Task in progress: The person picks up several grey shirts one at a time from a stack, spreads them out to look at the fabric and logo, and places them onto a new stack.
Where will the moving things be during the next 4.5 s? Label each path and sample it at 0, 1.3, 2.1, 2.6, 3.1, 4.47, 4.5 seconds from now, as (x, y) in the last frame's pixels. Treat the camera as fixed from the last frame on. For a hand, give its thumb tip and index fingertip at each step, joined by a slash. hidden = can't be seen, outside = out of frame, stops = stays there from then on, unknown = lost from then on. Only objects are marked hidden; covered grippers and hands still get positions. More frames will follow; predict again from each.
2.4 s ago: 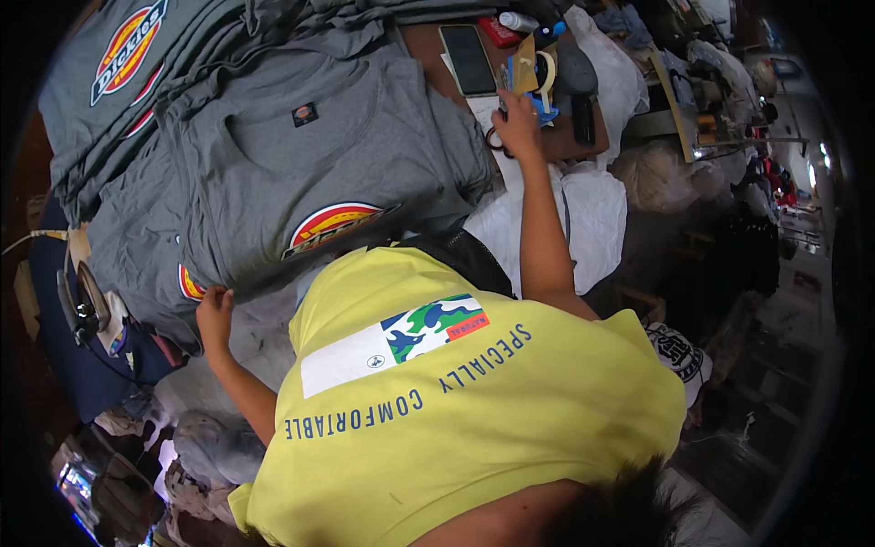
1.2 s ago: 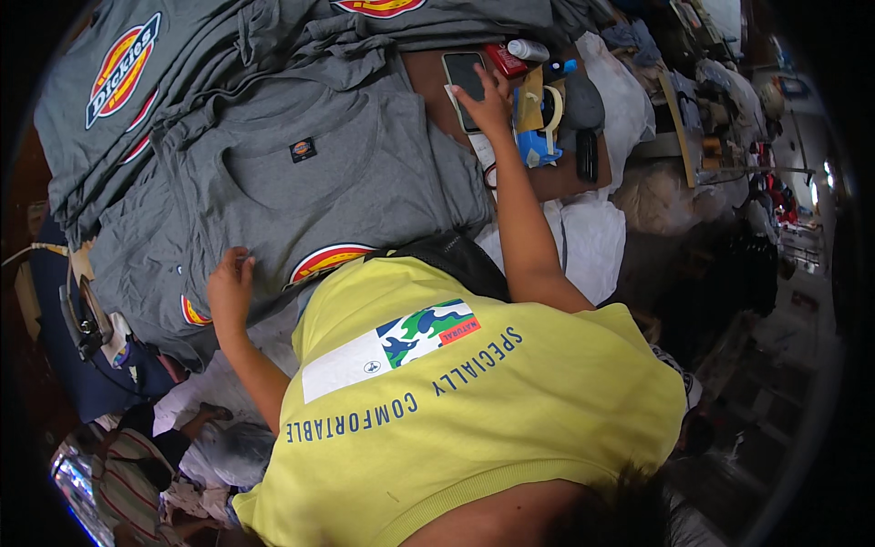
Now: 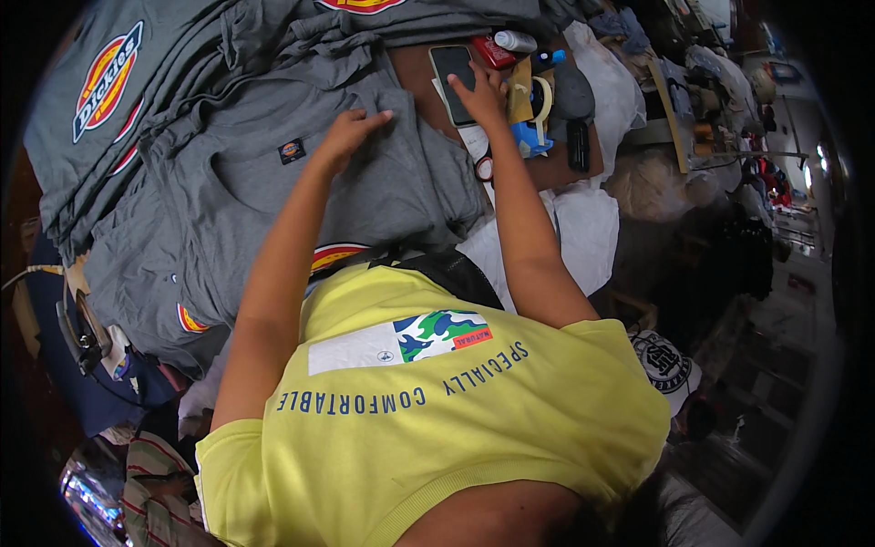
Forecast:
grey Dickies sleeveless shirt: (308, 191) (342, 193) (307, 198) (307, 207) stops
left hand: (387, 114)/(367, 116) (346, 66)/(382, 81) (187, 149)/(177, 144) (190, 207)/(202, 212) (171, 192)/(195, 183) (156, 166)/(180, 160) (155, 166)/(180, 160)
right hand: (450, 81)/(475, 63) (444, 243)/(449, 232) (451, 138)/(446, 129) (427, 90)/(420, 101) (417, 71)/(390, 90) (412, 45)/(385, 76) (410, 44)/(383, 76)

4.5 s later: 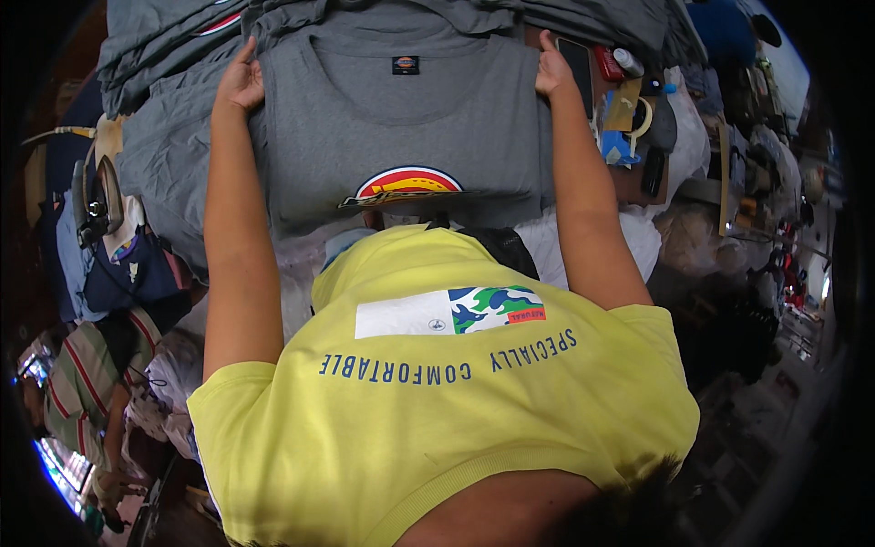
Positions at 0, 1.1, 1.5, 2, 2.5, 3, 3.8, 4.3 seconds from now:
left hand: (252, 40)/(279, 44) (279, 214)/(266, 202) (278, 200)/(265, 200) (273, 196)/(264, 199) (259, 176)/(257, 183) (269, 57)/(278, 59) (261, 39)/(293, 42) (344, 108)/(369, 83)
right hand: (543, 29)/(505, 46) (516, 195)/(521, 170) (524, 181)/(525, 163) (526, 177)/(524, 164) (569, 146)/(549, 151) (548, 42)/(524, 47) (543, 35)/(507, 53) (487, 110)/(447, 96)

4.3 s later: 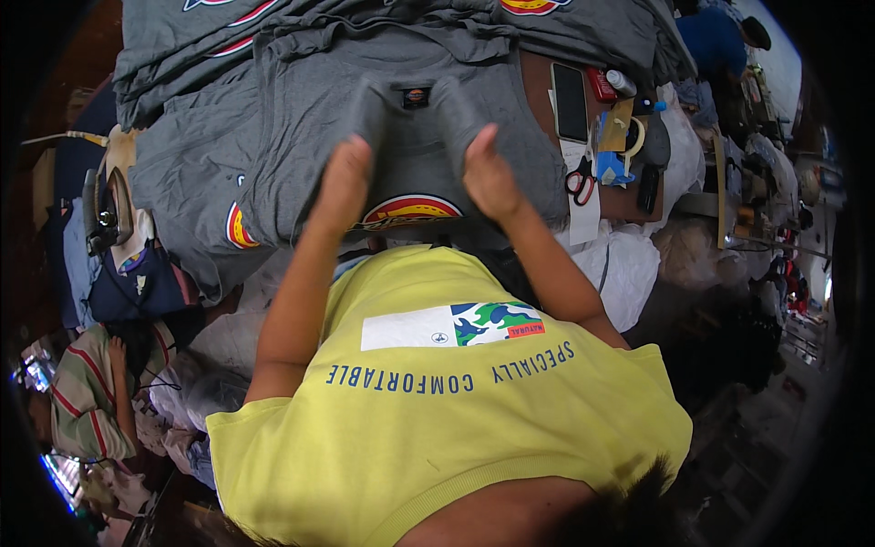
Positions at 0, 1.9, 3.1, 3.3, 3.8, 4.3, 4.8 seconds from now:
grey Dickies sleeveless shirt: (413, 164) hidden (402, 177) (404, 182) (408, 162) (399, 145) (399, 130)

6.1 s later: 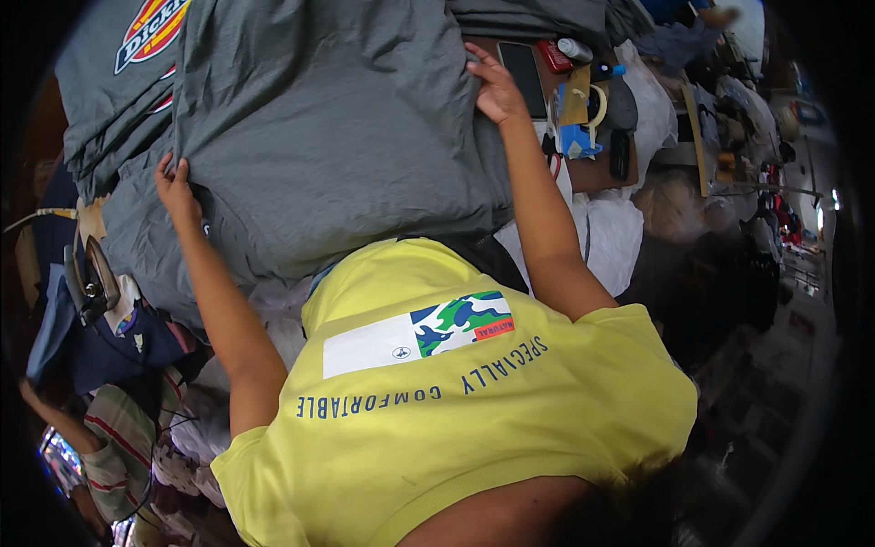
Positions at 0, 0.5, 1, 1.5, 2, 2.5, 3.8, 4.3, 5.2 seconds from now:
grey Dickies sleeveless shirt: (328, 130) (342, 130) (334, 127) (360, 155) (363, 171) (369, 156) (345, 149) (354, 148) (354, 155)
left hand: (184, 158)/(173, 153) (187, 161)/(177, 156) (179, 156)/(178, 157) (217, 287)/(213, 278) (241, 289)/(235, 291) (233, 89)/(220, 93) (162, 118)/(168, 121) (189, 113)/(184, 121) (185, 116)/(186, 118)
right hand: (473, 66)/(471, 45) (509, 75)/(507, 59) (487, 62)/(494, 56) (529, 188)/(534, 174) (521, 223)/(523, 220) (459, 54)/(471, 38) (519, 21)/(521, 20) (495, 26)/(511, 34) (493, 48)/(493, 35)

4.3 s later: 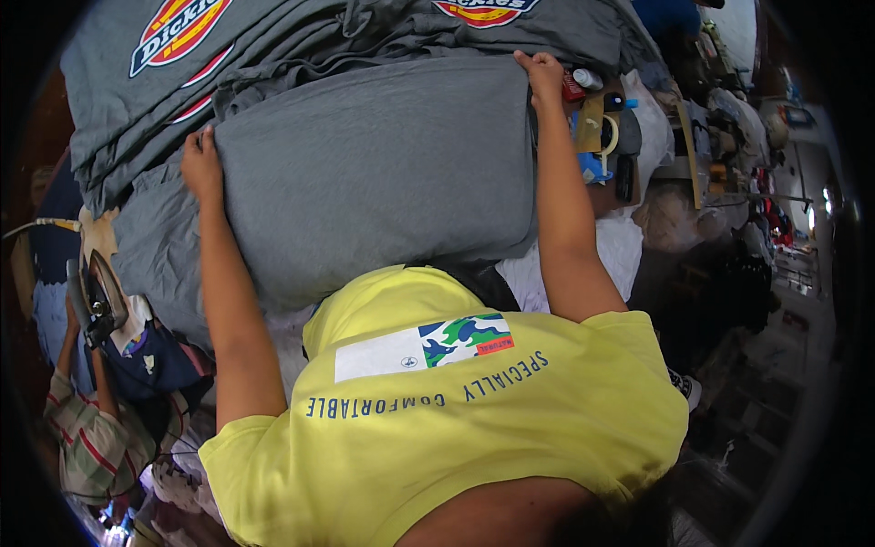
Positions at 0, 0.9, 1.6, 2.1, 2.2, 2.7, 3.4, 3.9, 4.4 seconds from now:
grey Dickies sleeveless shirt: (376, 171) (378, 178) (428, 324) (373, 171) stops
left hand: (209, 126)/(201, 134) (211, 129)/(210, 131) (93, 369)/(80, 338) (187, 145)/(179, 165) (190, 143)/(181, 164) (201, 146)/(182, 143) (308, 134)/(288, 103) (253, 142)/(242, 113) (245, 294)/(230, 278)
right hand: (518, 57)/(532, 65) (513, 77)/(513, 64) (711, 171)/(716, 152) (507, 49)/(514, 44) (504, 47)/(513, 42) (492, 54)/(502, 46) (427, 97)/(428, 66) (451, 85)/(446, 63) (535, 231)/(527, 226)

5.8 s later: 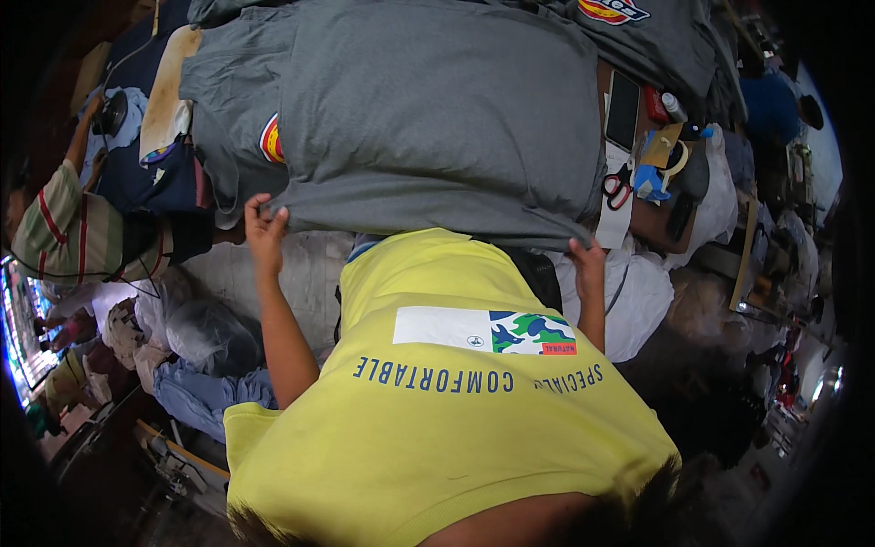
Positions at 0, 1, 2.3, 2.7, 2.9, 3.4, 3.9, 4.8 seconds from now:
grey Dickies sleeveless shirt: (437, 130) (434, 153) (442, 83) outside (469, 82) (453, 132) (458, 123) (454, 119)
left hand: (282, 210)/(273, 200) (174, 143)/(185, 129) unknown
right hand: (574, 239)/(578, 227) (699, 177)/(698, 174) (737, 60)/(730, 52) (768, 66)/(765, 61) (651, 139)/(655, 135) (599, 224)/(610, 214) (569, 68)/(579, 62) (570, 43)/(579, 46)

